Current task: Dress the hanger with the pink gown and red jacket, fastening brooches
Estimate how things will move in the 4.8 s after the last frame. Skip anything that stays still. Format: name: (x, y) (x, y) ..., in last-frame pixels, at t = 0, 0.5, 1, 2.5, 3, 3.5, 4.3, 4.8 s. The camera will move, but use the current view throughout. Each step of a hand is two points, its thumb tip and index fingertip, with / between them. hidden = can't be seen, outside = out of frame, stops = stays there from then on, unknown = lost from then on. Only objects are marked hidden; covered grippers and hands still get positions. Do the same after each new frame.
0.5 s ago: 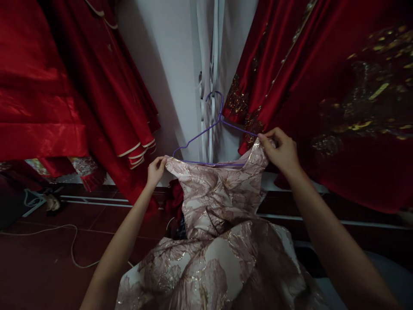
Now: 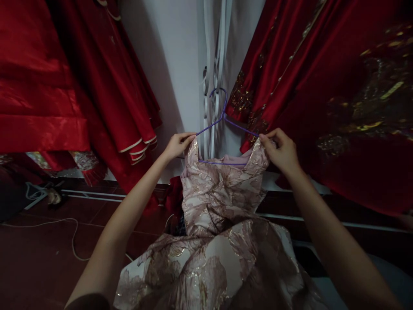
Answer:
pink floral gown: (218, 217) (218, 217) (219, 217) (216, 227) stops
red jacket: (174, 196) (174, 194) (177, 161) (210, 152) (225, 153) (215, 162) (218, 159) (217, 158)
left hand: (192, 137)/(194, 137) (174, 176)/(172, 177) (191, 120)/(190, 122) (197, 131)/(194, 137) (205, 137)/(202, 141) (204, 138)/(200, 138) (210, 166)/(207, 158) (214, 168)/(211, 166)
right hand: (261, 138)/(264, 142) (258, 139)/(262, 143) (257, 142)/(260, 145) (267, 135)/(276, 133) (267, 139)/(268, 138) (216, 161)/(212, 153) (223, 166)/(217, 159) (221, 167)/(216, 159)

